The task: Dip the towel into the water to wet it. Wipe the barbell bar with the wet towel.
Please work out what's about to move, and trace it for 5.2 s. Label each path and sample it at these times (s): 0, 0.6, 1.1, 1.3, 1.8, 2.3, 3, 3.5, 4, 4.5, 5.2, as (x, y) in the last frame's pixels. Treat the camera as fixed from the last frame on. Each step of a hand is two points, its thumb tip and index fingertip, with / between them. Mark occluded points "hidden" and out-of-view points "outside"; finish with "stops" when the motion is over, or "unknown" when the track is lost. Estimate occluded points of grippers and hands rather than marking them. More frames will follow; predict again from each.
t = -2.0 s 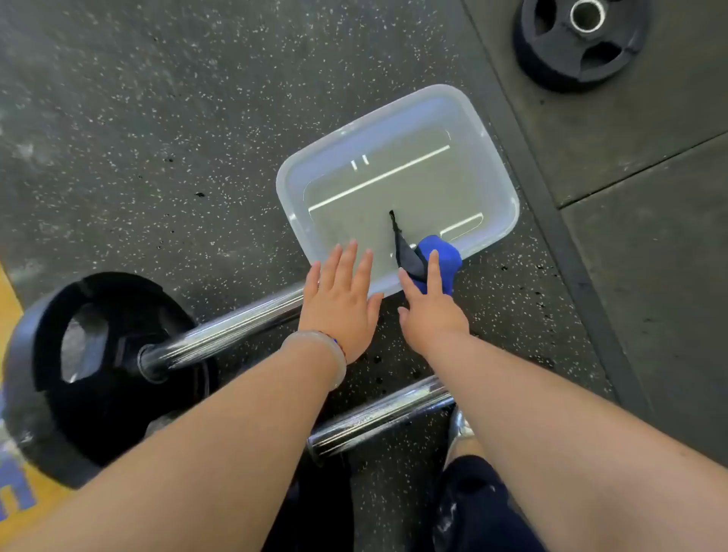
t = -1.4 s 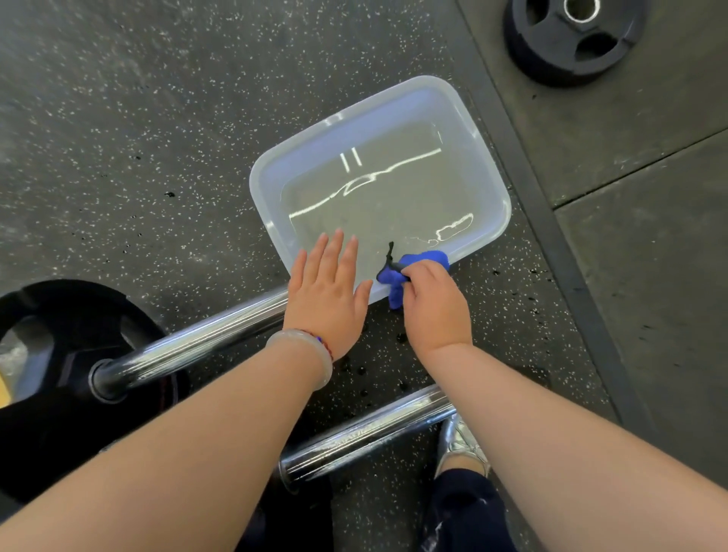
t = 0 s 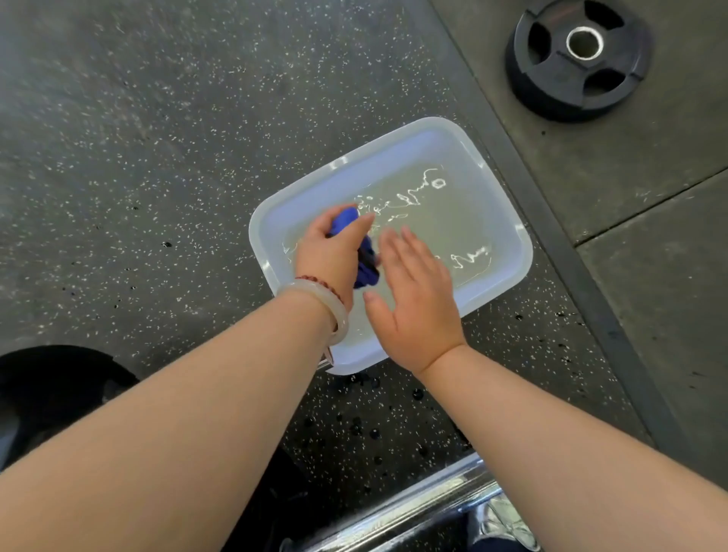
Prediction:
small blue towel with dark trim: (355, 245) hidden hidden hidden hidden hidden (304, 342) outside outside outside (448, 464)
left hand: (369, 220)/(364, 213) (369, 241)/(348, 271) (355, 242)/(347, 271) (350, 247)/(344, 271) (357, 249)/(350, 268) (349, 254)/(329, 282) (201, 385)/(198, 325) outside/(199, 476) outside outside (384, 508)/(384, 507)
right hand: (372, 287)/(383, 230) (392, 271)/(409, 226) (383, 278)/(402, 234) (385, 277)/(406, 235) (382, 283)/(406, 241) (372, 300)/(395, 251) (306, 377)/(311, 293) outside/(291, 478) outside outside (444, 486)/(439, 448)

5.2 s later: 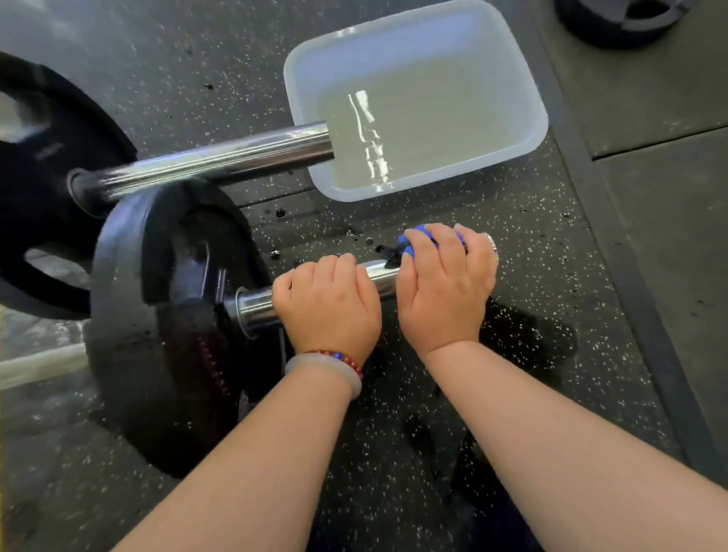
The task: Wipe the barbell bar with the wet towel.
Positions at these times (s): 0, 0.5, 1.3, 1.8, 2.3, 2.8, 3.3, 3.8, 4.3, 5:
small blue towel with dark trim: (421, 241) (375, 252) (428, 219) (399, 242) (432, 233) (375, 255) (451, 236) (412, 255) (380, 243) (404, 242)
left hand: (350, 268)/(350, 285) (344, 265)/(347, 273) (349, 272)/(342, 264) (348, 270)/(341, 261) (348, 271)/(342, 261) (347, 268)/(342, 264) (345, 266)/(342, 265) (346, 267)/(340, 257) (347, 265)/(340, 260) (346, 265)/(340, 267)
right hand: (413, 251)/(415, 235) (385, 269)/(380, 243) (437, 237)/(430, 214) (400, 248)/(398, 239) (438, 232)/(429, 230) (381, 267)/(372, 253) (467, 221)/(454, 213) (403, 249)/(412, 240) (384, 266)/(380, 246) (409, 247)/(409, 228)

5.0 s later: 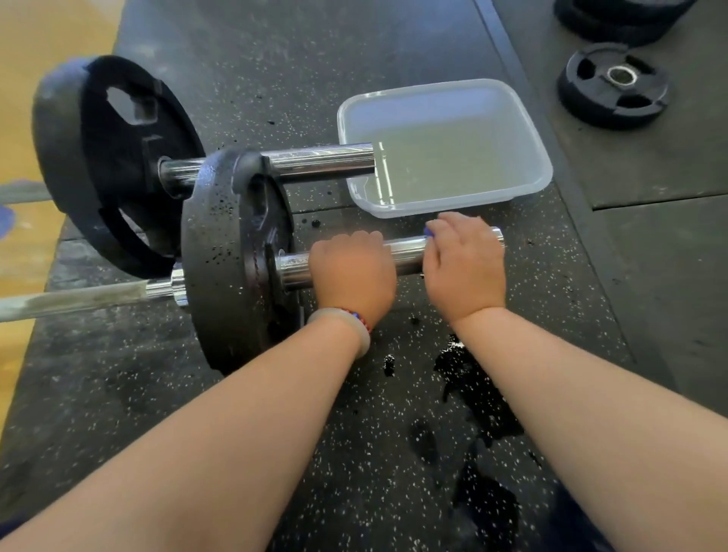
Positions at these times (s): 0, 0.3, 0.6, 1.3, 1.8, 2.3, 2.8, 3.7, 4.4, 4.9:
small blue towel with dark trim: (430, 233) (460, 222) (468, 227) (474, 220) (424, 245) (428, 241) (418, 248) (457, 234) (406, 227) (378, 268)
left hand: (379, 245)/(372, 252) (379, 245)/(371, 252) (381, 247)/(371, 250) (380, 247)/(372, 249) (381, 247)/(374, 237) (386, 235)/(365, 248) (384, 234)/(366, 248) (382, 235)/(367, 249) (354, 270)/(336, 240) (357, 266)/(340, 239)
right hand: (434, 236)/(434, 224) (460, 224)/(462, 216) (466, 225)/(464, 215) (479, 220)/(477, 217) (423, 278)/(413, 238) (431, 246)/(436, 207) (418, 276)/(418, 228) (442, 255)/(455, 214) (402, 235)/(406, 223) (380, 259)/(378, 233)

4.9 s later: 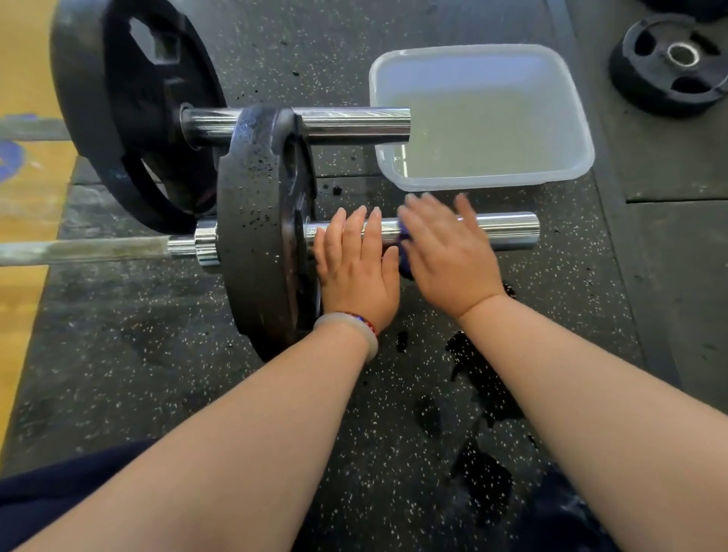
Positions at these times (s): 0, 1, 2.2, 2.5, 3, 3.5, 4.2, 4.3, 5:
small blue towel with dark trim: (406, 247) (430, 239) (406, 236) (400, 235) (399, 236) (395, 235) (448, 254) (416, 243) (438, 234)
left hand: (386, 244)/(369, 213) (390, 245)/(370, 213) (404, 235)/(387, 218) (375, 197)/(359, 190) (383, 205)/(359, 210) (397, 212)/(369, 224) (442, 212)/(425, 222) (403, 204)/(391, 225) (441, 231)/(425, 235)
right hand: (411, 239)/(410, 211) (434, 223)/(441, 188) (457, 225)/(459, 201) (458, 231)/(460, 203) (456, 231)/(459, 203) (457, 236)/(461, 210) (468, 236)/(466, 212) (467, 236)/(464, 212) (469, 243)/(467, 214)

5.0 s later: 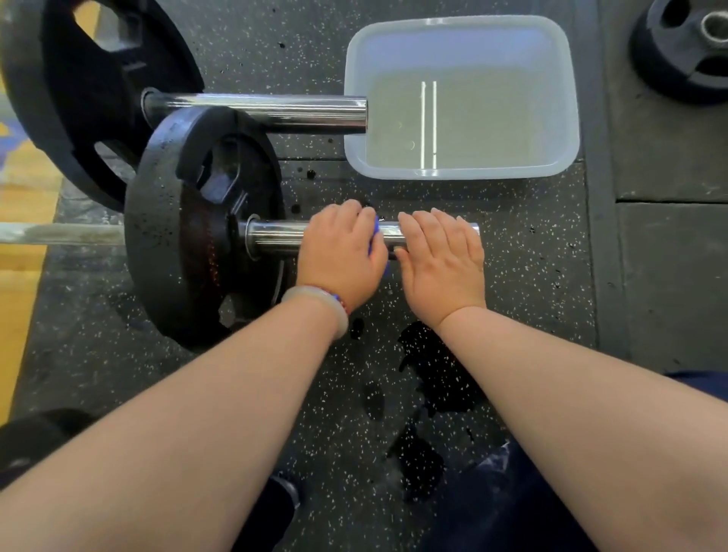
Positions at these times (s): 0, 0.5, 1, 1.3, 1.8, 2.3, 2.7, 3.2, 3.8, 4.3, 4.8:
small blue towel with dark trim: (374, 236) (377, 247) (382, 261) (350, 245) (360, 250) (405, 240) (397, 236) (381, 258) (383, 244) (344, 234) (367, 250)
left hand: (374, 234)/(364, 235) (370, 212)/(362, 228) (369, 224)/(371, 225) (315, 215)/(324, 209) (319, 233)/(323, 251) (323, 236)/(325, 258) (325, 236)/(329, 253) (325, 237)/(327, 251) (312, 246)/(310, 210) (308, 253)/(307, 210) (308, 253)/(308, 210)
right hand: (405, 246)/(411, 216) (406, 249)/(410, 216) (399, 268)/(410, 221) (338, 270)/(351, 242) (373, 223)/(381, 231) (418, 220)/(418, 221) (405, 221)/(409, 251) (389, 247)/(396, 234) (382, 264)/(382, 214) (352, 277)/(321, 231) (391, 271)/(364, 227)

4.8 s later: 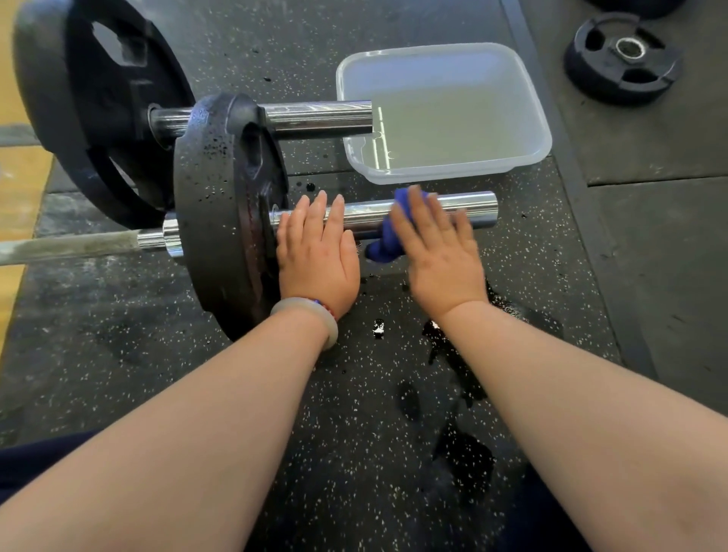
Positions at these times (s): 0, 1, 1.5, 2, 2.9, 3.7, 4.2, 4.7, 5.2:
small blue towel with dark trim: (396, 229) (371, 212) (363, 234) (355, 230) (352, 227) (372, 210) (452, 212) (507, 231) (488, 224)
left hand: (345, 230)/(334, 196) (377, 202)/(347, 198) (348, 193)/(338, 211) (334, 200)/(315, 186) (375, 252)/(357, 203) (393, 240)/(380, 202) (459, 210)/(443, 164) (480, 205)/(474, 181) (492, 211)/(481, 176)
right hand: (417, 251)/(396, 200) (400, 239)/(440, 183) (412, 241)/(441, 183) (409, 242)/(439, 180) (416, 247)/(440, 184) (426, 262)/(451, 197) (430, 263)/(452, 204) (536, 242)/(515, 218) (499, 211)/(490, 194)

